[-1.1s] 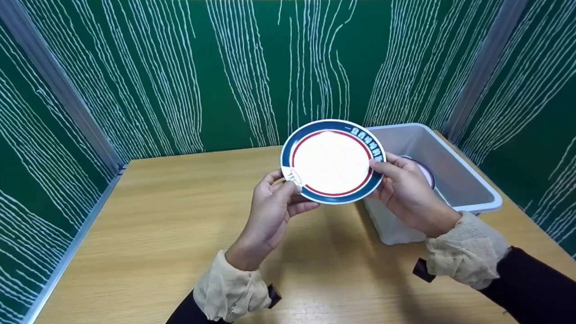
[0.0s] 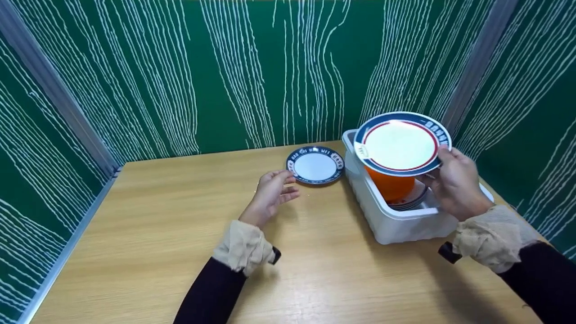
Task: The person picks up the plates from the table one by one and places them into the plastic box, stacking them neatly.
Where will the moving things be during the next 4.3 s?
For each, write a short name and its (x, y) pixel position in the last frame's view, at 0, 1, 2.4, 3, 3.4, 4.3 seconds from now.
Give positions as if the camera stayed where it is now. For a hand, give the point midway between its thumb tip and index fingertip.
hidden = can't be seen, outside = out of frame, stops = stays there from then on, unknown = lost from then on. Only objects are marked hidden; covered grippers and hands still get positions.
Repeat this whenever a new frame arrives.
blue-rimmed plate with red ring: (401, 144) (411, 167) (409, 176) (399, 177) stops
blue-rimmed plate with white lettering: (315, 166) (315, 166) (306, 172) (315, 160) (325, 147) (360, 143)
left hand: (302, 170) (305, 168) (296, 170) (298, 158) (304, 151) (338, 149)
right hand: (449, 141) (442, 158) (429, 164) (436, 161) (435, 151) (406, 145)

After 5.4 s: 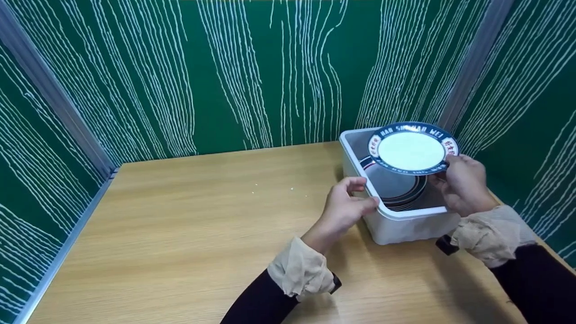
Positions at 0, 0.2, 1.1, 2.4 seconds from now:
blue-rimmed plate with white lettering: (412, 148) (409, 156) (398, 174) (390, 176)
right hand: (459, 152) (454, 154) (441, 168) (426, 162)

